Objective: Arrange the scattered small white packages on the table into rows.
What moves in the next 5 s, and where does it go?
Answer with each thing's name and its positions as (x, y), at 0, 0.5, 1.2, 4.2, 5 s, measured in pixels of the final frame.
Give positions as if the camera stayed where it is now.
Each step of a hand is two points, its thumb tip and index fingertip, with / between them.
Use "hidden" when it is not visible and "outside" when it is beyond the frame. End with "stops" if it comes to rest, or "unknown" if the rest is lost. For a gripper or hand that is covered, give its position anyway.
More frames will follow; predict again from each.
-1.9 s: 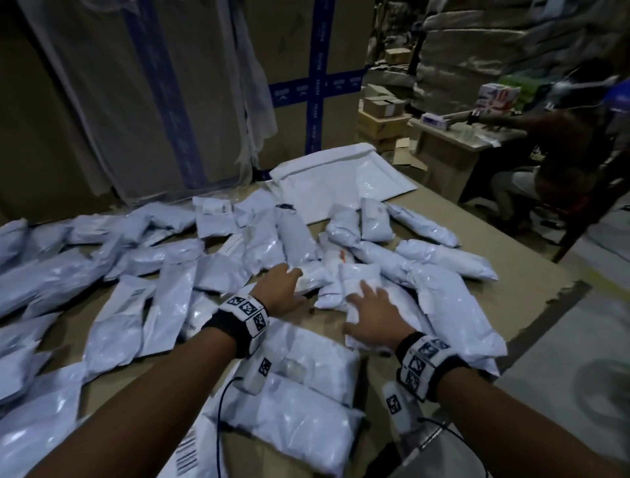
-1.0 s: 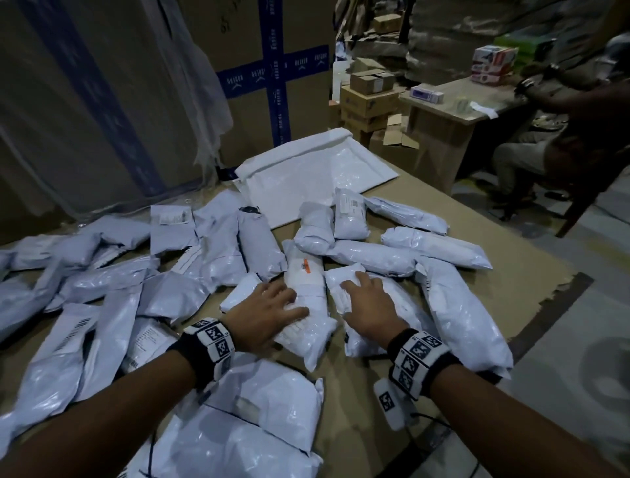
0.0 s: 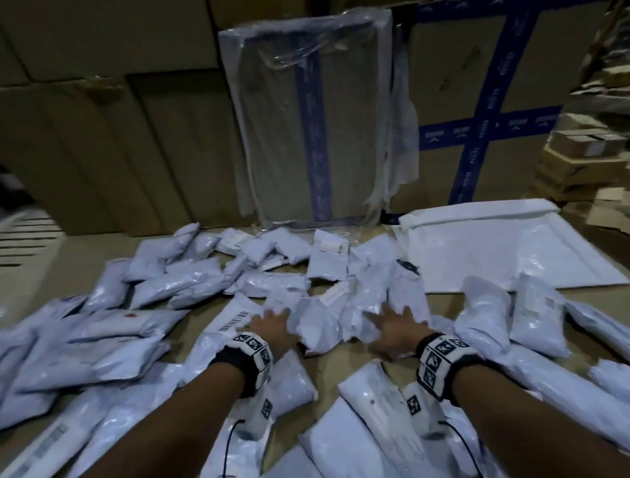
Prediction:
small white package: (108, 285) (108, 285) (108, 285) (23, 257) (37, 266)
left hand: (303, 341)/(289, 309) (212, 309)/(213, 277) outside (25, 256)/(27, 253) (31, 271)/(35, 270)
right hand: (365, 350)/(367, 310) (274, 305)/(290, 274) outside/(15, 257) (29, 259)/(41, 253) (41, 261)/(35, 260)

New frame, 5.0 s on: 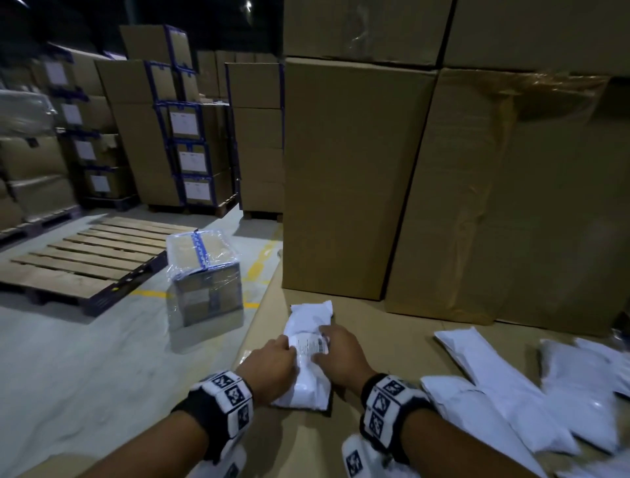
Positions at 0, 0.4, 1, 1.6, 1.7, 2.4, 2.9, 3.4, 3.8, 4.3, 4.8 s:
small white package: (308, 357) (297, 330) (301, 329) (301, 329) (301, 329) (301, 329) (301, 326) (295, 328) stops
small white package: (502, 386) (502, 386) (489, 387) (522, 340) (520, 332) (419, 356) (351, 337) stops
small white package: (477, 422) (477, 422) (477, 422) (477, 422) (477, 422) (477, 422) (477, 422) (483, 439) (488, 453) (504, 424) (490, 412)
left hand: (293, 363)/(286, 358) (283, 340)/(284, 317) (404, 368)/(398, 342) (478, 355)/(473, 371) (485, 334)/(491, 359) (357, 345)/(354, 335) (305, 356)/(297, 325) (347, 362)/(335, 326) (436, 446)/(424, 440) (494, 428)/(489, 427) (470, 415)/(466, 398)
right hand: (314, 348)/(311, 348) (305, 343)/(308, 320) (464, 352)/(475, 361) (543, 359)/(541, 361) (541, 361)/(537, 355) (435, 355)/(439, 330) (346, 342)/(349, 324) (386, 359)/(391, 322) (484, 425)/(493, 411) (536, 440)/(533, 429) (519, 431)/(508, 416)

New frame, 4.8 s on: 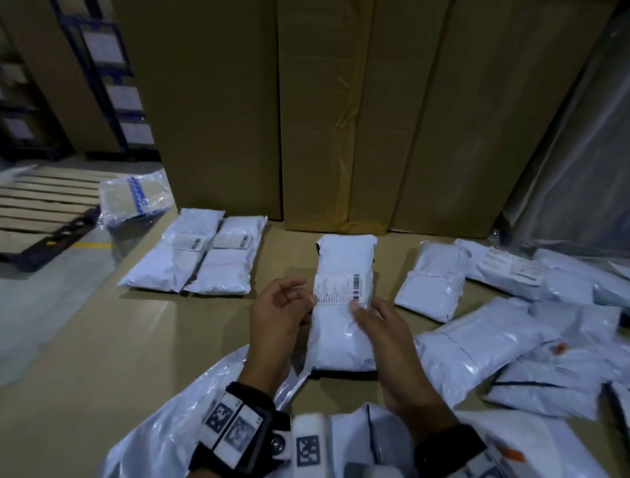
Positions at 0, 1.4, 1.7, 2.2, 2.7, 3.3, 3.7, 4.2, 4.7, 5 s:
small white package: (343, 301) (280, 254) stops
short white package with label: (433, 280) (433, 280) (433, 280) (443, 277) (436, 262) (465, 316) (419, 422) (394, 366) (345, 279) (324, 267)
crinkled white package: (182, 419) (182, 419) (182, 419) (182, 419) (182, 419) (182, 419) (182, 419) (182, 419) (253, 400) (251, 395)
left hand: (310, 302)/(307, 287) (275, 285)/(271, 270) (328, 290)/(327, 272) (449, 291)/(432, 284) (459, 277)/(432, 272) (454, 293)/(486, 312) (346, 405)/(396, 420) (324, 367)/(319, 333) (290, 363)/(280, 342) (287, 364)/(278, 340)
right hand: (348, 309)/(345, 299) (305, 268)/(314, 233) (409, 323)/(415, 292) (475, 356)/(467, 322) (488, 359)/(474, 322) (505, 349)/(508, 310) (516, 465)/(548, 366) (426, 374)/(429, 323) (361, 273)/(360, 251) (329, 276)/(327, 254)

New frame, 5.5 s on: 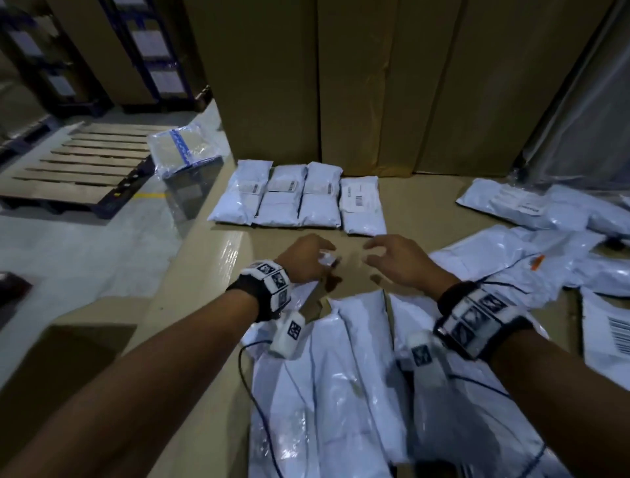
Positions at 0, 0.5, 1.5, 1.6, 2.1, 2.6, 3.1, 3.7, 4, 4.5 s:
crinkled white package: (303, 291) (286, 280) (595, 365) (586, 334) (455, 226) (406, 208) (409, 208) (412, 201) stops
white package with large barcode: (477, 252) (477, 252) (477, 252) (477, 252) (477, 252) (477, 252) (477, 252) (459, 265) (485, 205) (521, 192)
left hand: (336, 271)/(328, 262) (265, 312)/(263, 291) (550, 337)/(550, 290) (544, 319)/(559, 286) (435, 196)/(429, 171) (388, 234)/(381, 210) (390, 225)/(392, 196) (467, 271)/(450, 250) (488, 229)/(467, 211) (510, 201)/(503, 196)
right hand: (363, 256)/(363, 247) (331, 338)/(332, 324) (622, 334)/outside (607, 318)/(609, 266) (473, 213)/(461, 193) (420, 208)/(416, 190) (429, 206)/(431, 187) (503, 264)/(486, 239) (542, 216)/(531, 207) (521, 198)/(508, 191)

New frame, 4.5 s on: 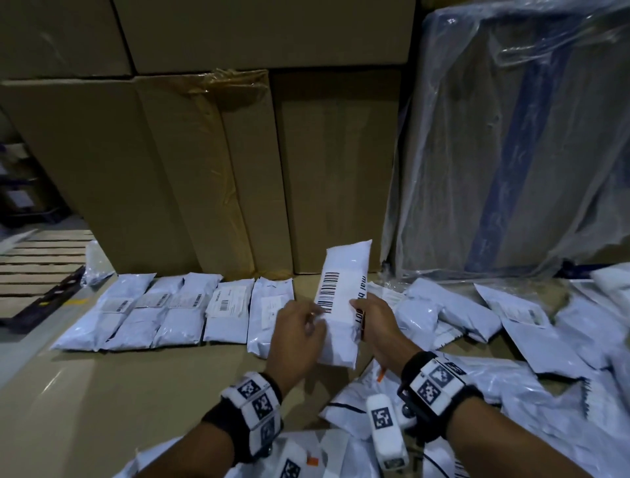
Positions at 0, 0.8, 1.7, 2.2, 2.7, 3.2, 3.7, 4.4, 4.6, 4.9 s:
white package with large barcode: (342, 301) (320, 313) (317, 300) stops
small white package with label: (399, 307) (399, 307) (426, 248) (415, 265) (370, 282) (363, 306) (358, 308) stops
plump white package: (456, 307) (456, 307) (456, 307) (456, 307) (456, 307) (456, 307) (434, 299) (446, 260) (400, 278) (285, 327)
left hand: (322, 314)/(320, 307) (318, 313)/(316, 293) (354, 281)/(357, 267) (398, 264)/(414, 252) (362, 271)/(359, 267) (347, 318)/(351, 297) (379, 320)/(384, 300) (413, 270)/(403, 265) (390, 286)/(391, 287) (259, 326)/(273, 324)
right hand: (349, 305)/(341, 297) (339, 304)/(338, 298) (432, 254)/(437, 246) (421, 281)/(412, 262) (396, 287)/(392, 274) (386, 308)/(382, 311) (446, 315)/(452, 295) (495, 281)/(483, 283) (446, 311)/(433, 310) (297, 333)/(314, 295)

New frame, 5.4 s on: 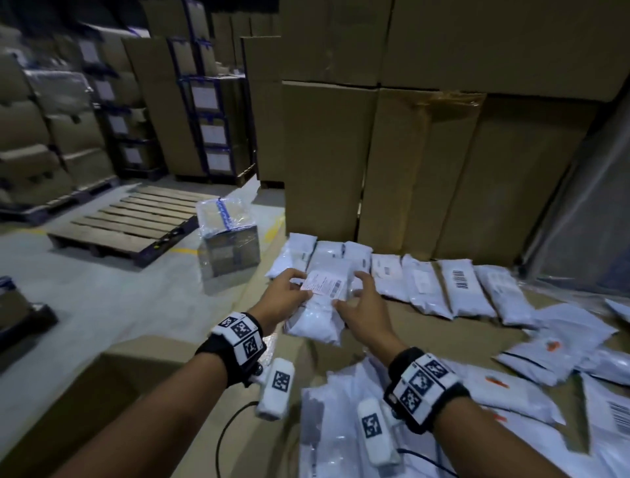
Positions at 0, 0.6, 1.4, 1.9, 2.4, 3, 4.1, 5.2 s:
plump white package: (322, 299) (271, 311) (273, 304) stops
long white package: (323, 429) (323, 429) (323, 429) outside (359, 475) (308, 330) (308, 331) (310, 317)
long white package: hidden hidden (361, 413) (361, 413) (361, 413) (361, 413) (365, 417) (355, 333)
left hand: (307, 293)/(305, 279) (261, 309)/(262, 300) (291, 332)/(283, 322) (319, 476)/outside (329, 439)/(316, 409) (287, 325)/(285, 307) (348, 420)/(349, 423) (315, 344)/(320, 314)
right hand: (333, 301)/(344, 277) (279, 317)/(280, 300) (325, 343)/(329, 323) outside/(371, 472) (367, 431)/(368, 407) (330, 339)/(330, 320) (369, 417)/(379, 403) (361, 326)/(367, 309)

